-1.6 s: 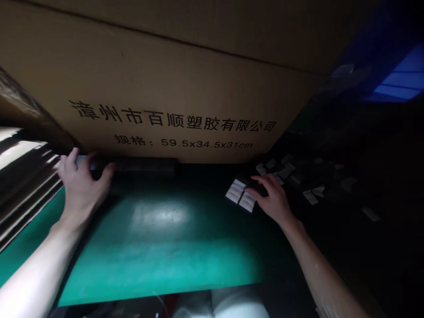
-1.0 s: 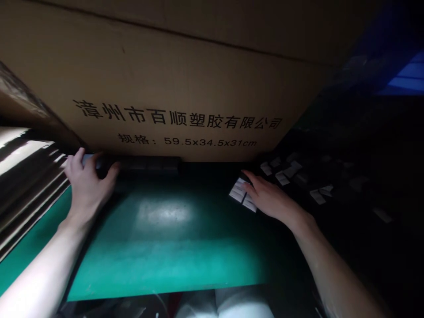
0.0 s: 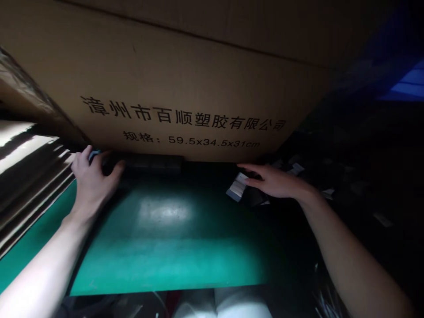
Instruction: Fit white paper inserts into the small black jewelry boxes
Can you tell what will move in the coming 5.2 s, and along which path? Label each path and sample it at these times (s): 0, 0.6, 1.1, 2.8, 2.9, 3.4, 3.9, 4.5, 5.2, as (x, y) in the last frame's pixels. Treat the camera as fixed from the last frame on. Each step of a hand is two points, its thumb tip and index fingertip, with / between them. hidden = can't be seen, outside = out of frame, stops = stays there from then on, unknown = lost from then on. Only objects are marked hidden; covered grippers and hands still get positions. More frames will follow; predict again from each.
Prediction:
small black jewelry box: (237, 187) (216, 209) (207, 211) (196, 201) (192, 178) (188, 164) stops
small black jewelry box: (256, 196) (260, 195) (260, 195) (211, 199) (207, 176) (204, 167) (202, 164) stops
small black jewelry box: hidden hidden hidden hidden hidden hidden hidden (251, 170) (228, 175)
small black jewelry box: hidden hidden hidden hidden hidden hidden (275, 168) (261, 191) (256, 197)
left hand: (124, 161)/(113, 153) (124, 162)/(113, 154) (124, 162)/(113, 154) (126, 161)/(122, 155) stops
right hand: (243, 179)/(236, 165) (210, 239)/(217, 178) (208, 233)/(198, 214) (204, 208)/(198, 199) (198, 186)/(195, 179) (215, 185)/(212, 168) (269, 175)/(283, 160) (252, 195)/(254, 184) (256, 192)/(253, 184)

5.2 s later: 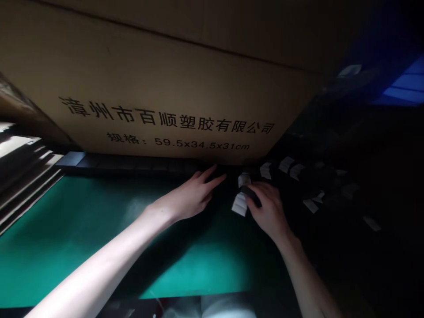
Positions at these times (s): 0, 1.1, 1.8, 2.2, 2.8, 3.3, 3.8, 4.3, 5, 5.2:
small black jewelry box: (215, 179) (198, 197) (197, 204) (195, 204) (164, 206) (98, 192) (98, 192) (98, 192) (98, 192) (100, 189)
small black jewelry box: (243, 201) (213, 198) (213, 203) (210, 204) (182, 206) (123, 188) stops
small black jewelry box: hidden (244, 181) (244, 181) (244, 181) (244, 181) (222, 190) (208, 195) (211, 184) (204, 190) (188, 190)
left hand: (211, 191)/(227, 175) (205, 187)/(200, 180) (203, 195)/(207, 188) (200, 218)/(209, 201) (174, 213)/(184, 196) (181, 205)/(185, 180) (214, 208)/(211, 178) (205, 186)/(207, 175) (160, 202)/(161, 176) (138, 212)/(132, 182)
right hand: (245, 196)/(242, 188) (219, 191)/(212, 179) (216, 190)/(210, 188) (212, 214)/(209, 195) (244, 181)/(243, 161) (224, 187)/(218, 172) (217, 186)/(208, 179) (221, 177)/(216, 180) (202, 198)/(201, 187) (188, 198)/(183, 189)

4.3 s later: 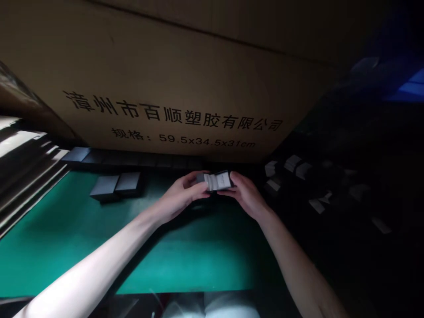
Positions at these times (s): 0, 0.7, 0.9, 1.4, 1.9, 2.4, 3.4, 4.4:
small black jewelry box: (105, 188) (105, 188) (106, 185) (85, 178) (63, 171) stops
small black jewelry box: (129, 184) (129, 184) (130, 183) (106, 178) (84, 173) stops
small black jewelry box: (216, 182) (208, 187) (193, 187) (110, 176) (107, 173) stops
black jewelry box with white insert: hidden hidden hidden hidden (283, 182) (236, 189) (200, 183) (202, 183)
left hand: (210, 183)/(211, 173) (165, 199)/(165, 173) (143, 208)/(137, 178) unknown
right hand: (226, 174)/(221, 177) (206, 195)/(205, 184) (193, 195)/(187, 186) (117, 200)/(106, 178) (268, 184)/(292, 164) (228, 201)/(242, 171) (279, 165)/(275, 153) (265, 171)/(271, 161)

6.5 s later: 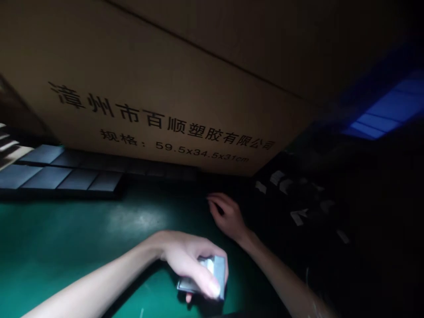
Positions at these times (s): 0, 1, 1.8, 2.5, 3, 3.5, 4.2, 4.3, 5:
black jewelry box with white insert: (204, 277) (208, 212) (209, 216) (199, 304) (198, 294) (198, 285) (201, 282) (201, 282) (205, 269)
small black jewelry box: hidden (290, 208) (289, 209) (192, 200) (142, 185) stops
black jewelry box with white insert: hidden hidden hidden (308, 211) (308, 211) (308, 211) (304, 210) (304, 211) (254, 200)
left hand: outside/(223, 292) (220, 200)/(218, 205) (223, 203)/(220, 207) outside unknown
right hand: (212, 203)/(205, 200) (303, 221)/(303, 209) (275, 214)/(292, 194) (195, 218)/(184, 208) (166, 207)/(162, 189) (310, 219)/(308, 214) (301, 209)/(296, 204) (301, 208)/(296, 205) (262, 218)/(259, 206)

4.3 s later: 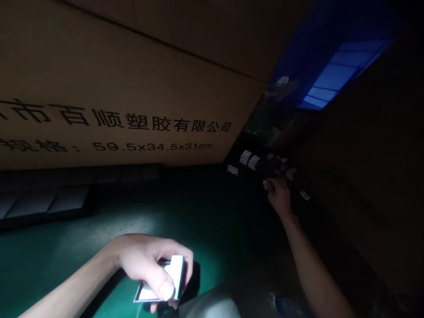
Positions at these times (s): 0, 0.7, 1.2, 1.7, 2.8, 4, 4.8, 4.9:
black jewelry box with white insert: (162, 281) (169, 266) (173, 210) (171, 206) (172, 207) outside (151, 240) (144, 243)
small black jewelry box: (246, 157) (246, 157) (246, 157) (246, 157) (245, 160) (122, 197) (107, 203) (105, 203)
small black jewelry box: (254, 162) (254, 162) (254, 162) (254, 162) (255, 160) (154, 190) (138, 199) (136, 199)
black jewelry box with white insert: (268, 185) (222, 185) stops
white paper insert: (233, 170) (233, 170) (232, 169) (237, 186) stops
left hand: (169, 306)/(186, 291) (179, 281)/(190, 269) (182, 198)/(185, 200) (171, 186)/(178, 187) (174, 187)/(180, 190) outside (162, 230)/(184, 226) (157, 231)/(180, 229)
right hand: (268, 183)/(264, 181) (233, 200)/(229, 190) (236, 176)/(233, 171) (264, 177)/(261, 173) (237, 157)/(246, 147) (111, 204)/(117, 199) (114, 196)/(112, 185) (113, 193)/(114, 187)

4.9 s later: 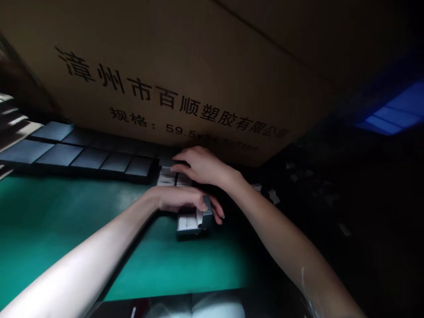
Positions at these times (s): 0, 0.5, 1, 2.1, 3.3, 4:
black jewelry box with white insert: (194, 219) (195, 251) (195, 297) (196, 296) (202, 263) (203, 262)
small black jewelry box: (167, 174) (167, 182) (163, 184) (163, 179) (165, 166) (165, 166)
small black jewelry box: (185, 178) (183, 185) (183, 183) (183, 180) (183, 168) (183, 168)
black jewelry box with white insert: hidden hidden hidden hidden (320, 202) (265, 205)
left hand: (206, 212)/(224, 217) (206, 258)/(225, 273) outside/(222, 313) outside (205, 277)/(219, 272) (207, 276)/(220, 272)
right hand: (171, 167)/(170, 163) (174, 172)/(172, 166) (152, 203)/(158, 166) (176, 193)/(167, 181) (309, 199)/(325, 198) (267, 219)/(264, 208)

